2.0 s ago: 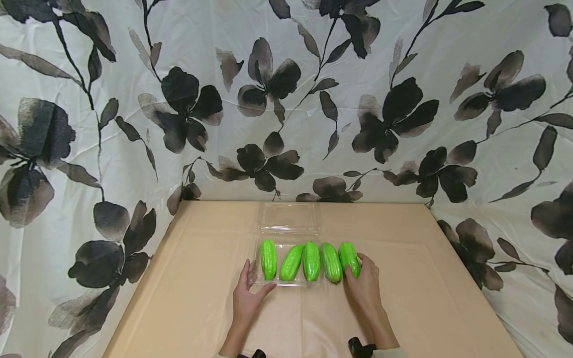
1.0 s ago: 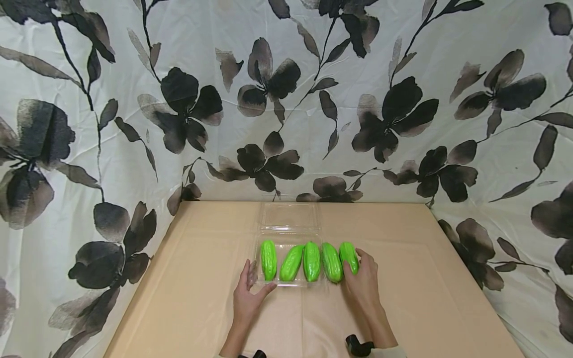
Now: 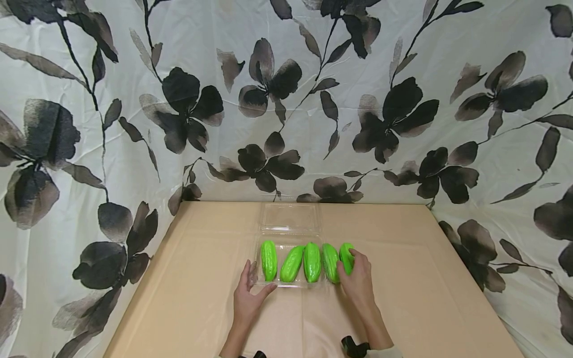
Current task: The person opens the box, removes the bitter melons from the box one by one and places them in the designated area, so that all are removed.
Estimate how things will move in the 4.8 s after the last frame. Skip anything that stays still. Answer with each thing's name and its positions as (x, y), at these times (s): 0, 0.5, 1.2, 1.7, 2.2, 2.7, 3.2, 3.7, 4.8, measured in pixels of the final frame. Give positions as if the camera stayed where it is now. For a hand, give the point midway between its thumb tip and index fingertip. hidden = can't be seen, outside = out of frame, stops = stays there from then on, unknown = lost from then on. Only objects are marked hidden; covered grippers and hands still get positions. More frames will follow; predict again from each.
right hand: (344, 258) (338, 257) (331, 257) (323, 257) (314, 256) (306, 258) (305, 261) (304, 263) (301, 264)

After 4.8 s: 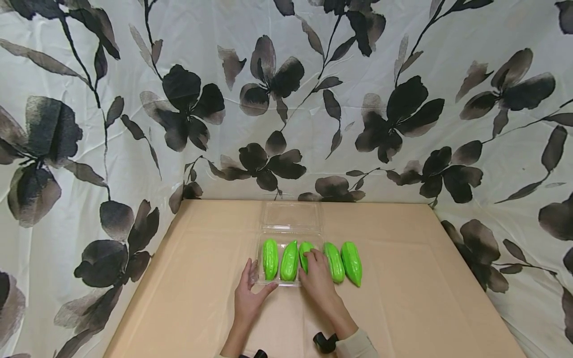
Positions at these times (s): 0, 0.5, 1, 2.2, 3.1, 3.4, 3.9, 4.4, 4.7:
green bitter melon: (306, 260) (306, 259) (306, 259) (309, 257) (315, 259) (317, 258) (322, 254) stops
right hand: (301, 264) (302, 265) (304, 264) (308, 263) (315, 264) (316, 262) (321, 259) stops

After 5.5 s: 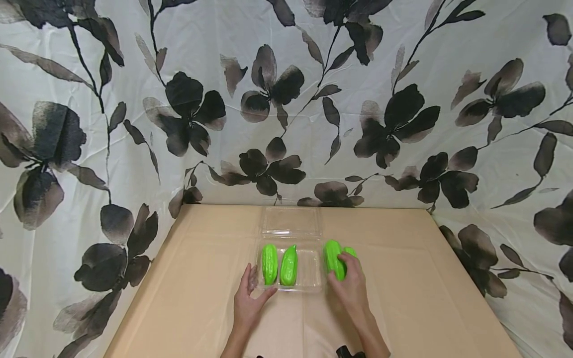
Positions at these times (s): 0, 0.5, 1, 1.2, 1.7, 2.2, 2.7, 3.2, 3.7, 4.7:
green bitter melon: (335, 260) (340, 260) (341, 261) (342, 261) (342, 263) (344, 263) (354, 260) (366, 260) (370, 262) (368, 268)
right hand: (335, 267) (340, 267) (342, 267) (343, 267) (343, 270) (345, 269) (355, 267) (368, 267) (372, 269) (371, 273)

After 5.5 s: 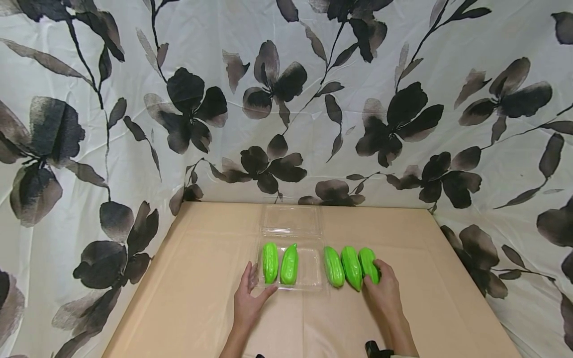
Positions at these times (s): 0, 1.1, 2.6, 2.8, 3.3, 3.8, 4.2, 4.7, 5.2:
right hand: (372, 271) (373, 270) (373, 270) (373, 269) (372, 265) (367, 260) (355, 258) (337, 257) (322, 258)

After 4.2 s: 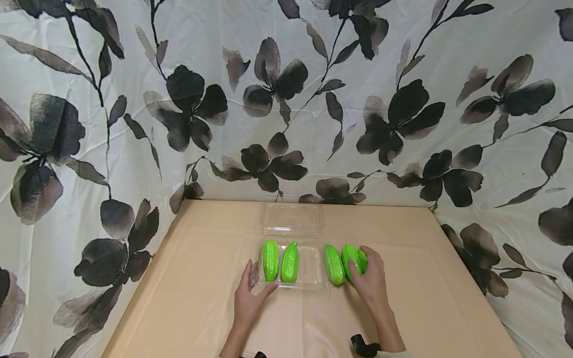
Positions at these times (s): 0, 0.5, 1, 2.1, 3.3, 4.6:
right hand: (355, 257) (337, 256) (323, 257) (304, 261) (302, 260) (297, 262)

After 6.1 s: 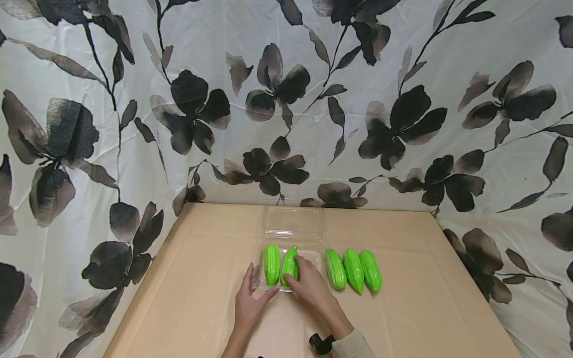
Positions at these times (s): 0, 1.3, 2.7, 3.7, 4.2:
right hand: (288, 268) (291, 268) (295, 265) stops

